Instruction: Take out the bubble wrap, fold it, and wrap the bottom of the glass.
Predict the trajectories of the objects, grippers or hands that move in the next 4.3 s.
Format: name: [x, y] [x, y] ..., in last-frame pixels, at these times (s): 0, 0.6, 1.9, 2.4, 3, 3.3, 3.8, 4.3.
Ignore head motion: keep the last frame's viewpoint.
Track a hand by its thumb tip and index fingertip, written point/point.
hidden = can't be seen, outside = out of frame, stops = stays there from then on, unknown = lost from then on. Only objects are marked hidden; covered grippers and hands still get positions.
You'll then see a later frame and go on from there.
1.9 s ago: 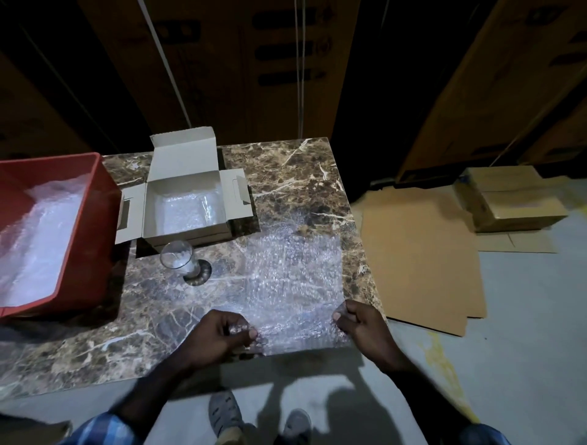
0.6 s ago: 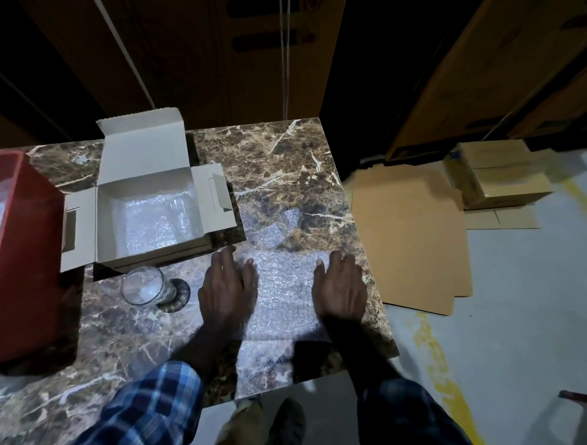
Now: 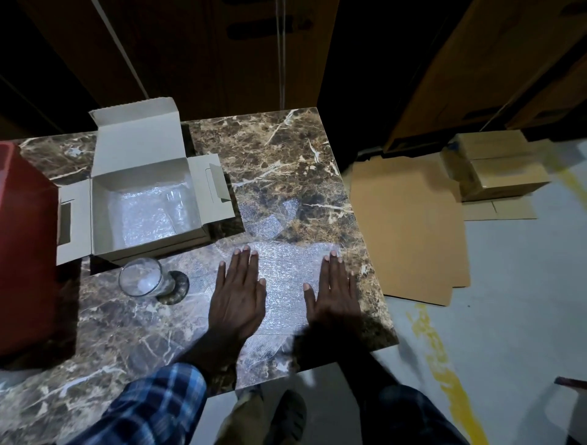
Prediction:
bubble wrap sheet: [284, 287] [286, 289] [286, 288] [287, 287] [285, 297] [257, 303] [253, 245] [261, 294]
left hand: [260, 280]/[253, 252] [267, 298]/[258, 266] [239, 336]/[250, 298] [242, 331]/[247, 318] [221, 329]/[235, 308] [205, 330]/[206, 317] [198, 237]/[198, 226] [249, 356]/[249, 334]
right hand: [309, 283]/[329, 261] [307, 295]/[330, 271] [266, 337]/[265, 331] [265, 340]/[261, 326] [276, 337]/[262, 336] [284, 329]/[263, 319] [301, 252]/[293, 220] [307, 336]/[296, 310]

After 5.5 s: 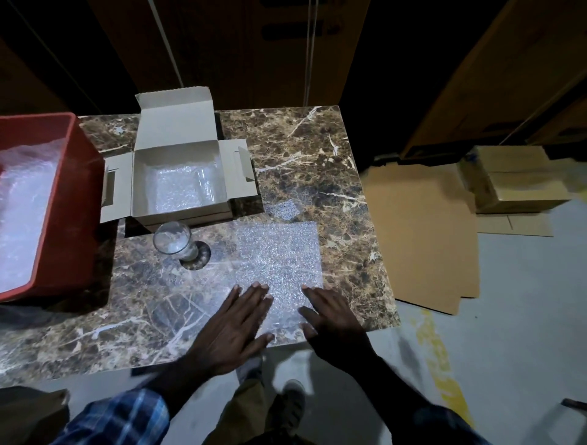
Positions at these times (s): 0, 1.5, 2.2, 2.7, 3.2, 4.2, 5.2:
bubble wrap sheet: [279, 268] [278, 253] [275, 254] [277, 256] [277, 256] [277, 256] [279, 247]
left hand: [270, 332]/[270, 295] [246, 241]/[238, 258] [252, 250]/[245, 237] [264, 259]/[262, 235] [264, 265]/[260, 239] [259, 278]/[261, 271] [246, 237]/[240, 244]
right hand: [305, 322]/[305, 311] [313, 247]/[316, 262] [305, 257]/[305, 242] [283, 260]/[296, 239] [285, 265]/[297, 241] [300, 277]/[294, 271] [313, 239]/[321, 247]

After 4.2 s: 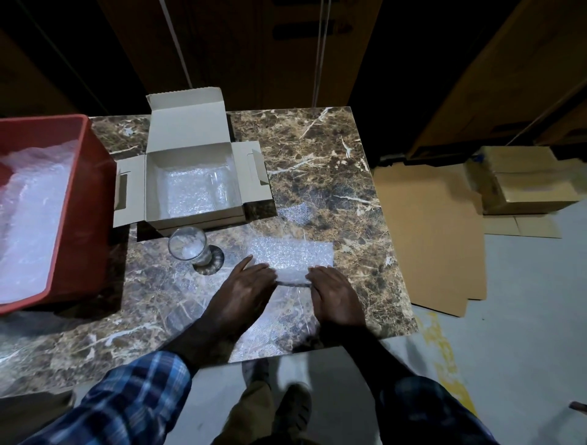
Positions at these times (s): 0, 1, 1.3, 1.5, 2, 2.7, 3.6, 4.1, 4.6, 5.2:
left hand: [274, 283]/[276, 276] [260, 241]/[254, 249] [265, 245]/[262, 241] [272, 257]/[276, 239] [276, 269]/[272, 243] [276, 268]/[277, 257] [259, 245]/[249, 247] [258, 257]/[261, 246] [280, 273]/[276, 248] [294, 284]/[289, 253]
right hand: [316, 283]/[309, 276] [327, 244]/[335, 251] [331, 256]/[327, 241] [322, 254]/[319, 240] [310, 268]/[318, 246] [310, 271]/[305, 262] [322, 252]/[333, 249] [321, 274]/[302, 251] [320, 266]/[325, 253] [323, 258]/[329, 257]

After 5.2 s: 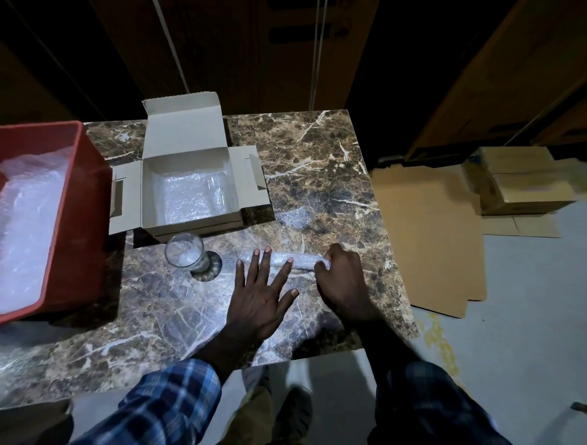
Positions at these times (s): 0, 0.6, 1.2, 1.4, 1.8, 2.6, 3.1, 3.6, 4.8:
bubble wrap sheet: [292, 261] [274, 253] [259, 253] [258, 256] [260, 257] [265, 255] [257, 252] [247, 252] [247, 257]
left hand: [293, 289]/[287, 258] [282, 286]/[280, 258] [258, 266]/[246, 234] [251, 264]/[244, 239] [254, 277]/[249, 251] [262, 287]/[262, 259] [254, 288]/[253, 259] [252, 285]/[246, 256] [217, 285]/[216, 270]
right hand: [322, 262]/[328, 262] [283, 262]/[282, 247] [282, 269]/[273, 252] [283, 268]/[273, 252] [274, 268]/[269, 254] [274, 253]/[283, 257] [260, 255]/[256, 251] [250, 257]/[249, 245] [246, 270]/[242, 242]

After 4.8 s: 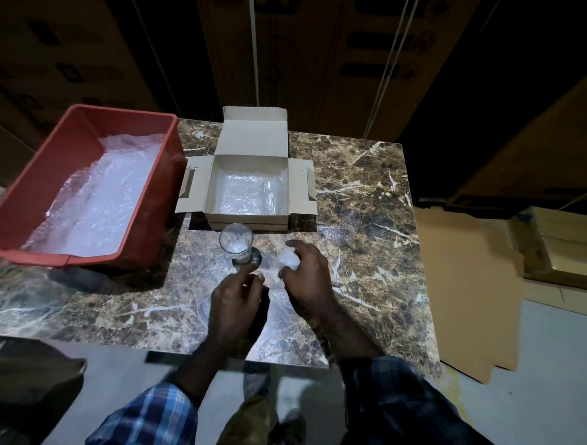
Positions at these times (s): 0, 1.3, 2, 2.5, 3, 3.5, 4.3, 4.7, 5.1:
bubble wrap sheet: [288, 258] [229, 238] [234, 239] [234, 241] [238, 241] stops
left hand: [257, 276]/[258, 263] [230, 252]/[233, 223] [245, 256]/[241, 223] [242, 256]/[237, 226] [246, 258]/[235, 224] [244, 256]/[237, 227] [245, 257]/[236, 228] [236, 262]/[220, 219] [110, 217]/[114, 201]
right hand: [284, 270]/[286, 243] [231, 228]/[240, 219] [238, 224]/[246, 217] [238, 230]/[243, 230] [246, 234]/[255, 229] [240, 235]/[258, 235] [242, 228]/[260, 241] [249, 226]/[262, 235] [143, 199]/[158, 202]

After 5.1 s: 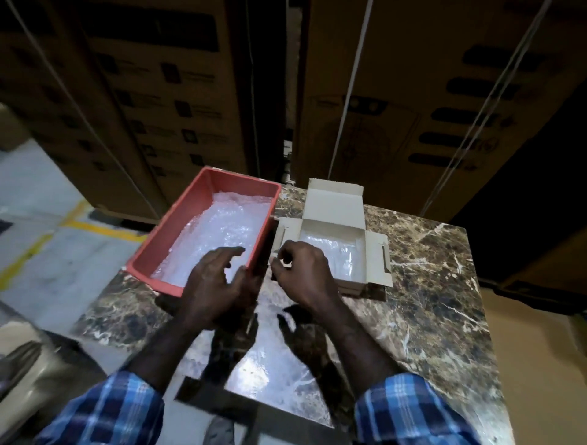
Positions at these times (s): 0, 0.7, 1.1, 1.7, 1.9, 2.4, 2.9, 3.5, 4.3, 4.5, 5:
bubble wrap sheet: [216, 239] [216, 239] [214, 233] [204, 231] [202, 234] [201, 222] [329, 194] [448, 294] [469, 303] [445, 339] [425, 383]
left hand: [243, 268]/[244, 253] [181, 278]/[196, 268] [184, 269]/[191, 271] [201, 231]/[194, 229] [196, 248]/[204, 220] [164, 173]/[178, 161] [263, 176]/[275, 161] [391, 241]/[402, 229] [403, 266]/[406, 253] [373, 349]/[385, 337] [360, 404]/[353, 401]
right hand: [272, 257]/[279, 261] [199, 287]/[211, 270] [204, 283]/[205, 281] [215, 238]/[212, 241] [221, 221]/[220, 219] [254, 188]/[250, 185] [412, 186]/[400, 162] [556, 292]/[551, 262] outside/[585, 298] [544, 425]/[524, 372] outside

